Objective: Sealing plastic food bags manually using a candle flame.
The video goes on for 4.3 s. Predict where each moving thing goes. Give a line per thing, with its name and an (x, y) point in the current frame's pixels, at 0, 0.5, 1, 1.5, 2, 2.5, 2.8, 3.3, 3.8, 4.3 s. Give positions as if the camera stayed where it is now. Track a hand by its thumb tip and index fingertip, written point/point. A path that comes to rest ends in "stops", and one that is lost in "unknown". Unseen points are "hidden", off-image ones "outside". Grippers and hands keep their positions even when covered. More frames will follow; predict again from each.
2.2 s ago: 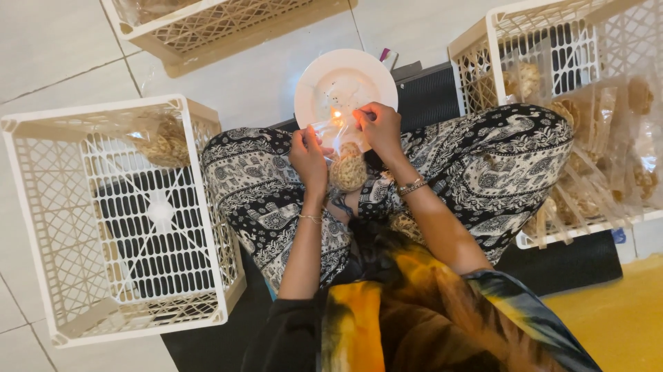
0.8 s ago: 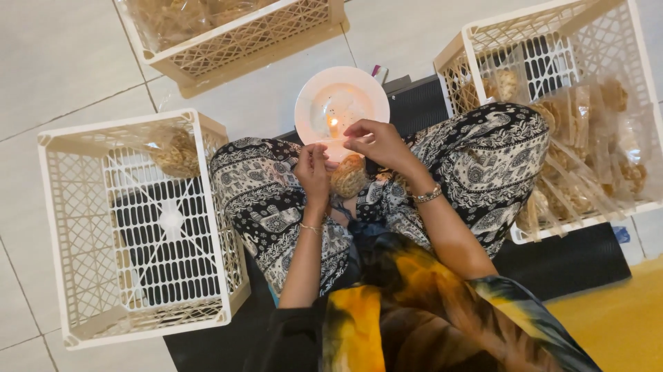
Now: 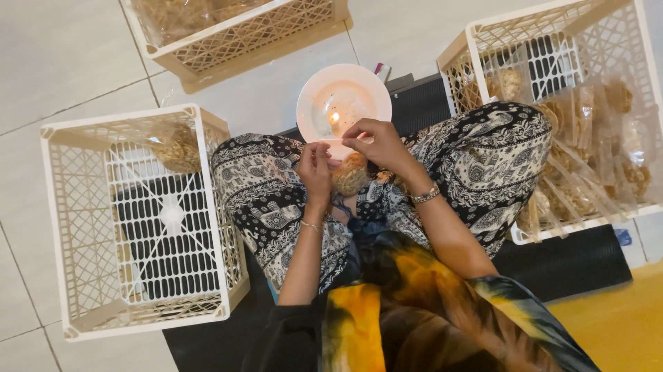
left hand: (319, 143)/(328, 147) (319, 143)/(328, 147) (319, 139)/(327, 144) (313, 138)/(322, 143) (314, 135)/(323, 143) (316, 132)/(324, 141) (318, 132)/(325, 141) (320, 130)/(327, 137) (321, 129)/(329, 137) (325, 136)/(332, 141)
right hand: (347, 143)/(345, 137) (348, 142)/(346, 141) (353, 132)/(346, 109) (363, 127)/(361, 118) (360, 127)/(358, 129) (359, 125)/(359, 127) (361, 125)/(360, 127) (363, 124)/(362, 126) (366, 125)/(365, 128) (352, 136)/(352, 132)

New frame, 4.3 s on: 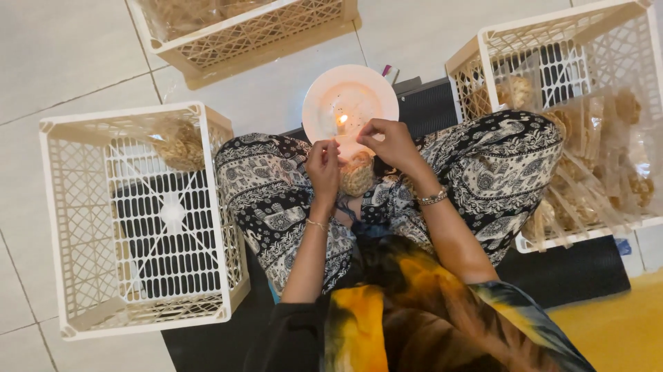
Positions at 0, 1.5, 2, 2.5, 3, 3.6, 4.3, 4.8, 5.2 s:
left hand: (332, 140)/(338, 145) (333, 146)/(333, 145) (338, 145)/(336, 141) (325, 138)/(326, 140) (327, 131)/(329, 136) (329, 131)/(333, 137) stops
right hand: (360, 140)/(360, 136) (351, 152)/(349, 152) (349, 145)/(347, 144) (365, 136)/(364, 133) (370, 130)/(366, 130) (374, 128)/(369, 128) (376, 127)/(372, 128) (378, 130)/(373, 130) (369, 136)/(367, 134)

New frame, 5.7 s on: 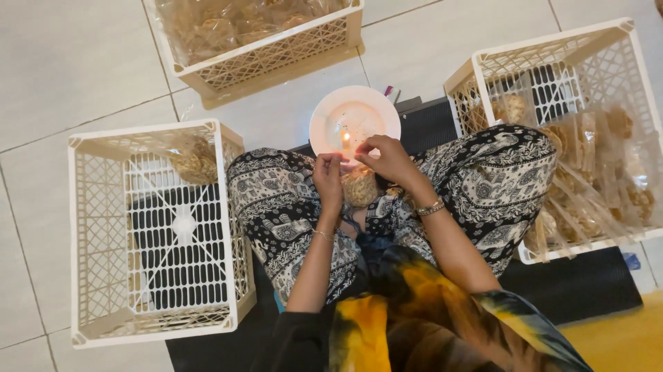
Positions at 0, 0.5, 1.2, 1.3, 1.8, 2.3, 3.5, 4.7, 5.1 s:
left hand: (338, 151)/(340, 157) (341, 159)/(343, 163) (344, 162)/(344, 162) (346, 163)/(344, 160) (341, 160)/(343, 161) (339, 155)/(341, 159) (336, 149)/(338, 153) (341, 148)/(343, 153) (344, 153)/(345, 156)
right hand: (360, 159)/(360, 154) (353, 167)/(353, 159) (352, 165)/(354, 166) (353, 162)/(353, 163) (354, 160)/(343, 146) (367, 150)/(366, 144) (373, 148)/(370, 152) (375, 146)/(373, 150) (366, 151)/(365, 149)

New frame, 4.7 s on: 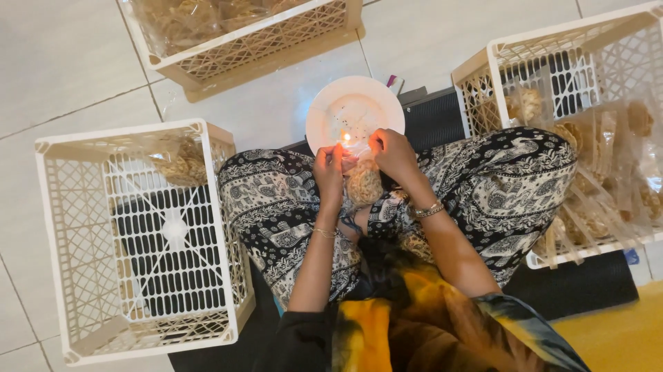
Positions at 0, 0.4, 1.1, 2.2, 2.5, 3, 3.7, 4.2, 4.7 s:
clear plastic bag of round crackers: (363, 180) (364, 183) (364, 189) (364, 200) (364, 202) (362, 195) (353, 188) (354, 184) (353, 182)
left hand: (337, 145)/(340, 150) (340, 150)/(342, 154) (345, 158)/(346, 163) (343, 168)/(345, 170) (345, 171)/(346, 175) (328, 169)/(331, 172) (311, 162)/(313, 166) (316, 156)/(319, 162) (316, 153)/(319, 158)
right hand: (374, 143)/(372, 147) (365, 149)/(364, 147) (357, 161)/(357, 154) (358, 169)/(350, 154) (357, 171)/(350, 156) (367, 166)/(371, 170) (368, 146)/(366, 158) (368, 144)/(365, 154) (365, 140)/(364, 150)

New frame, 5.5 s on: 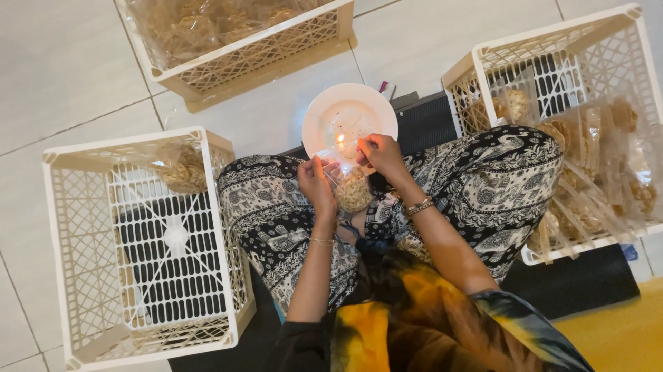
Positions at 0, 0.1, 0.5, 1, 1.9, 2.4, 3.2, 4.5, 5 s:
left hand: (312, 156)/(315, 161) (312, 156)/(315, 161) (314, 157)/(317, 161) (318, 155)/(319, 159) (300, 167)/(304, 170) (298, 168)/(302, 171) (296, 168)/(300, 171) (299, 173)/(303, 175) (303, 175)/(307, 177)
right hand: (359, 142)/(360, 153) (360, 143)/(359, 153) (361, 144)/(360, 154) (365, 144)/(363, 154) (345, 143)/(344, 156) (341, 143)/(341, 157) (335, 142)/(336, 155) (348, 151)/(345, 152) (360, 148)/(353, 147)

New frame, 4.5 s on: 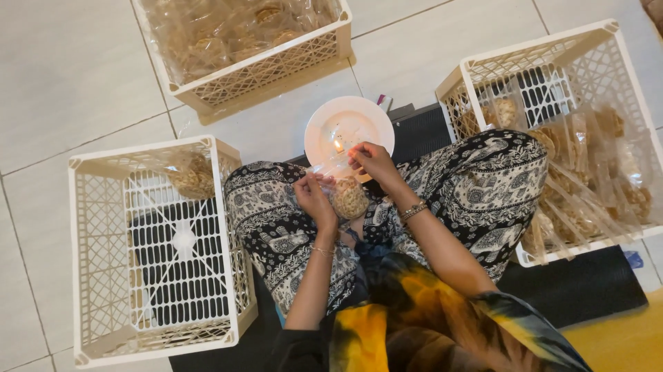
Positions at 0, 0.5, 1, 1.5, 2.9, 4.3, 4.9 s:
left hand: (306, 173)/(310, 176) (310, 175)/(313, 178) (314, 175)/(316, 177) (316, 174)/(317, 176) (318, 172)/(321, 174) (323, 170)/(326, 172) (333, 160)/(335, 166)
right hand: (352, 154)/(349, 155) (363, 151)/(357, 150) (356, 161)/(359, 138) (365, 162)/(362, 142) (365, 164)/(359, 155) (353, 168)/(355, 166) (363, 161)/(364, 166)

